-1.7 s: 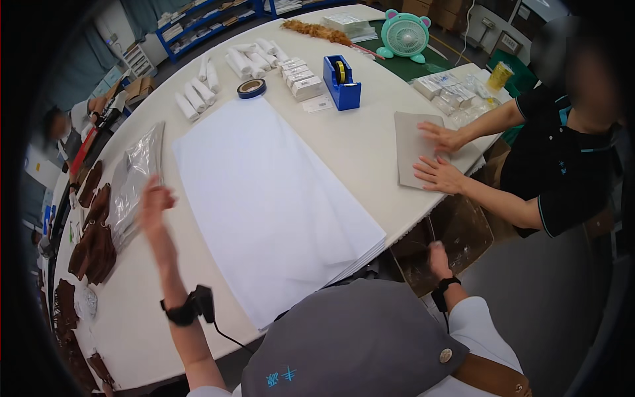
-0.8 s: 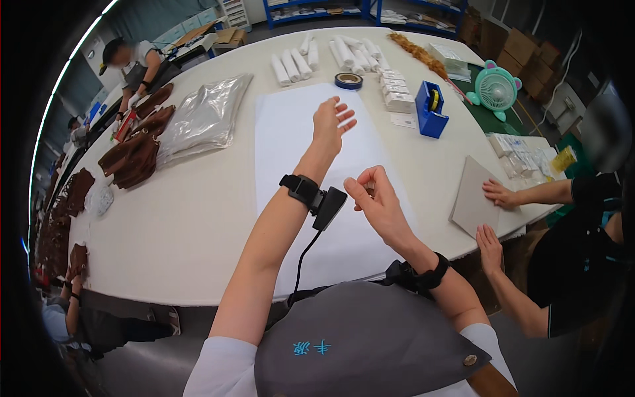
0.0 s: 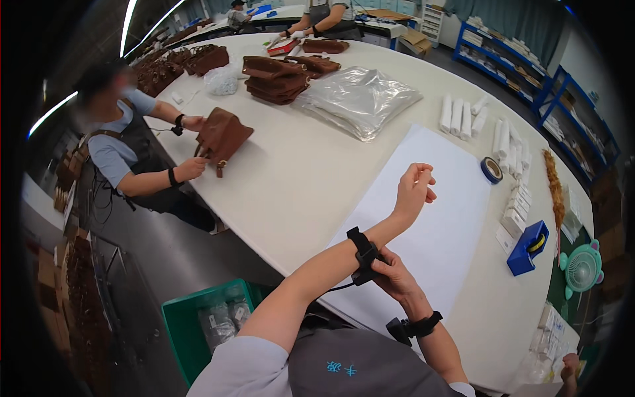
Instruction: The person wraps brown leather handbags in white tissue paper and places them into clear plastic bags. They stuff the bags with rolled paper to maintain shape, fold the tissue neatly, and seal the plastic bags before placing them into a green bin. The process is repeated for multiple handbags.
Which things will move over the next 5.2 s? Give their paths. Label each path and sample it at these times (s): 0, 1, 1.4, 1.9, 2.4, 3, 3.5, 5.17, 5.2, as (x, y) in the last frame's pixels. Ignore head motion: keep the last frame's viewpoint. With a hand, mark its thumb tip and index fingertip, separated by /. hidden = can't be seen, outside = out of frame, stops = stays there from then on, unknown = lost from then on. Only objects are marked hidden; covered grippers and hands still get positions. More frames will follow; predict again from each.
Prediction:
brown leather handbag: (224, 136) (247, 148) (315, 145) (434, 239) (429, 240) (416, 249) stops
left hand: (435, 179)/(438, 176) (244, 183)/(238, 178) (307, 186)/(301, 174) (412, 285)/(412, 277) (361, 233)/(373, 216) (330, 222)/(338, 213) (320, 190)/(314, 178) (413, 191)/(419, 188) (415, 195)/(420, 195)
right hand: (374, 260)/(362, 246) (409, 285)/(404, 285) (410, 284)/(408, 283) (440, 291)/(453, 285) (439, 296)/(450, 292) (447, 306)/(451, 300) (488, 223)/(487, 223) (487, 228)/(490, 218) (486, 233)/(488, 225)

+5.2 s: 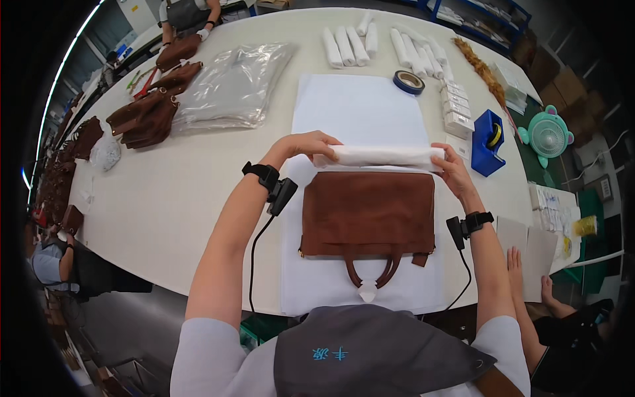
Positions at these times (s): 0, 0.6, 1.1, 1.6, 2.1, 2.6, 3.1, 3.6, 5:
brown leather handbag: (368, 213) (365, 228) (364, 230) (364, 232) (364, 191) (363, 190) (363, 188) (364, 188) (359, 166)
white rolled paper: (379, 156) (366, 189) (364, 195) (365, 195) hidden hidden hidden hidden hidden
white tissue paper sheet: (361, 169) (361, 169) (361, 169) (361, 169) (361, 169) (361, 169) (361, 169) (355, 149) (357, 163)
left hand: (336, 158)/(342, 151) (311, 198)/(324, 182) (329, 204)/(329, 202) (349, 193)/(333, 196) (346, 147)/(330, 157) (364, 187)/(369, 159) (367, 191)/(368, 161) (371, 193)/(370, 163) (357, 161)/(362, 140)
right hand: (435, 155)/(432, 145) (424, 195)/(418, 189) (397, 208)/(404, 202) (391, 196)/(403, 197) (371, 152)/(387, 150) (384, 151)/(387, 140) (384, 151)/(385, 136) (377, 107)/(370, 98) (411, 186)/(395, 171)

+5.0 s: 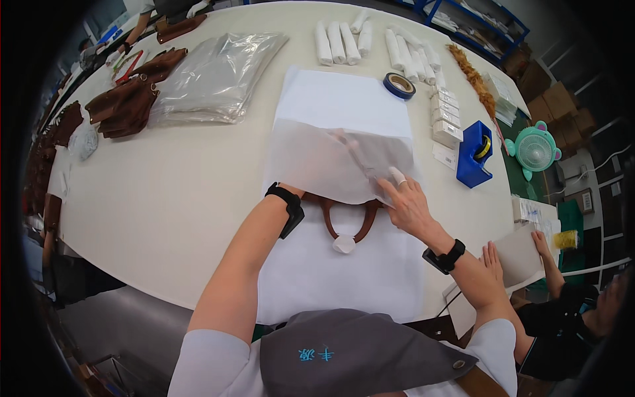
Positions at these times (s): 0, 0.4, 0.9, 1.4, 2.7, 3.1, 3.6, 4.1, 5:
white tissue paper sheet: (342, 167) (342, 175) (349, 182) (349, 183) (345, 243) (338, 207) (343, 198) (340, 197) (346, 193)
left hand: (343, 163)/(349, 141) (341, 166)/(352, 144) (340, 195)/(353, 171) (337, 218)/(349, 191) (335, 211)/(350, 181) (334, 212)/(354, 189) (335, 217)/(348, 189) (268, 222)/(269, 222) (341, 220)/(350, 192)
right hand: (397, 195)/(383, 177) (392, 216)/(377, 194) (388, 216)/(380, 194) (427, 139)/(430, 137) (401, 232)/(404, 195) (365, 203)/(369, 195) (370, 180)/(377, 182) (368, 178)/(373, 180) (422, 236)/(424, 231)

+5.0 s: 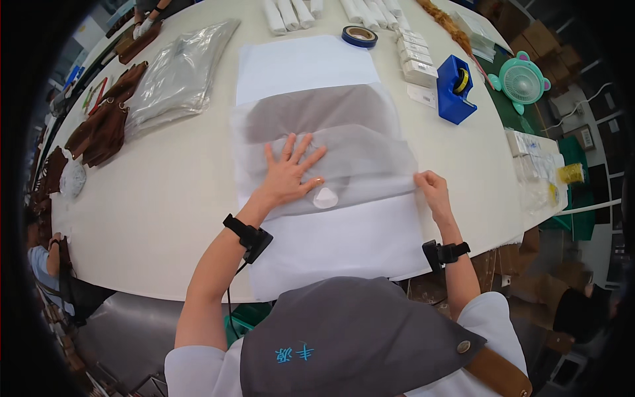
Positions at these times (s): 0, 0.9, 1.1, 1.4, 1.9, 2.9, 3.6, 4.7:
brown leather handbag: (317, 129) (317, 129) (317, 129) (317, 129) (317, 129) (319, 159) (321, 177) (321, 177)
white tissue paper sheet: (322, 154) (321, 156) (321, 156) (321, 156) (321, 156) (324, 173) (322, 195) (322, 195)
clear plastic bag: (179, 77) (179, 77) (179, 77) (179, 77) (179, 77) (179, 77) (179, 78) (191, 62)
small piece of clear tape: hidden (463, 104) (466, 110) (431, 117) (307, 135) hidden hidden hidden
right hand: (410, 181)/(412, 177) (466, 98)/(463, 101) (462, 109)/(460, 112) (435, 106)/(432, 110) (324, 135)/(317, 128) (377, 118)/(379, 122) (431, 146)/(426, 150) (352, 45)/(354, 44)

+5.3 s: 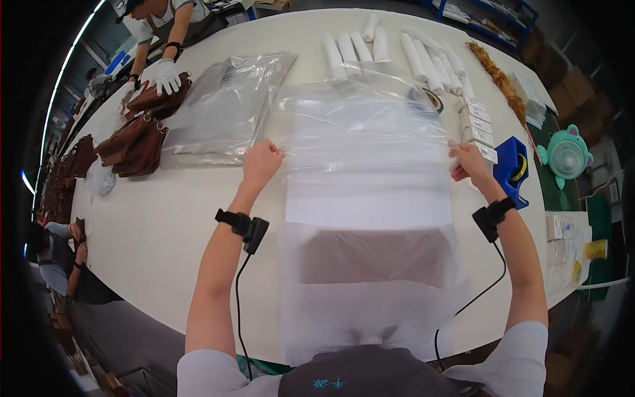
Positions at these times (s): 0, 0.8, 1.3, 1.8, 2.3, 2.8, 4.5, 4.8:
brown leather handbag: (373, 272) (373, 272) (371, 270) (370, 270) (370, 270) (370, 270) (383, 189) (378, 178)
white tissue paper sheet: (371, 290) (371, 290) (372, 289) (369, 291) (369, 291) (369, 291) (384, 203) (377, 191)
clear plastic bag: (362, 124) (358, 163) (369, 190) (377, 205) (377, 218) (375, 211) (385, 224) (383, 237)
left hand: (286, 154)/(280, 149) (302, 187)/(309, 204) (306, 258)/(302, 242) (296, 268)/(292, 259) (295, 287)/(274, 246) (292, 287)/(271, 254) (307, 272)/(309, 252) (305, 312)/(302, 297)
right hand: (448, 138)/(445, 154) (442, 181)/(446, 205) (444, 229)/(447, 244) (450, 249)/(453, 265) (447, 286)/(457, 258) (445, 280)/(450, 282) (461, 254)/(451, 256) (478, 262)/(475, 256)

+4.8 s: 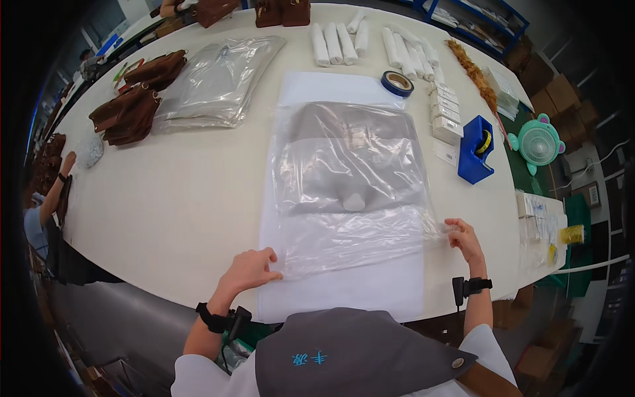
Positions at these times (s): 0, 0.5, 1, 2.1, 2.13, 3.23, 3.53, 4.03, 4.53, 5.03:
clear plastic bag: (355, 187) (350, 178) (352, 179) (360, 174) (362, 173) (355, 177) (356, 184) (351, 183) (347, 181) (351, 186)
white barcode label: (446, 153) (446, 153) (446, 153) (445, 153) (445, 154) (391, 124) stops
left hand: (280, 262)/(278, 248) (395, 203)/(404, 189) (369, 220)/(382, 198) (385, 274)/(390, 251) (385, 273)/(390, 252) (363, 211)/(362, 199) (310, 187)/(298, 169) (268, 168)/(272, 179) (276, 145)/(276, 156) (277, 203)/(280, 212)
right hand: (449, 226)/(446, 223) (424, 201)/(427, 212) (421, 134)/(427, 123) (439, 172)/(441, 160) (438, 172)/(440, 160) (383, 168)/(396, 147) (396, 211)/(402, 193) (402, 255)/(400, 246) (374, 124)/(375, 107) (428, 221)/(433, 208)

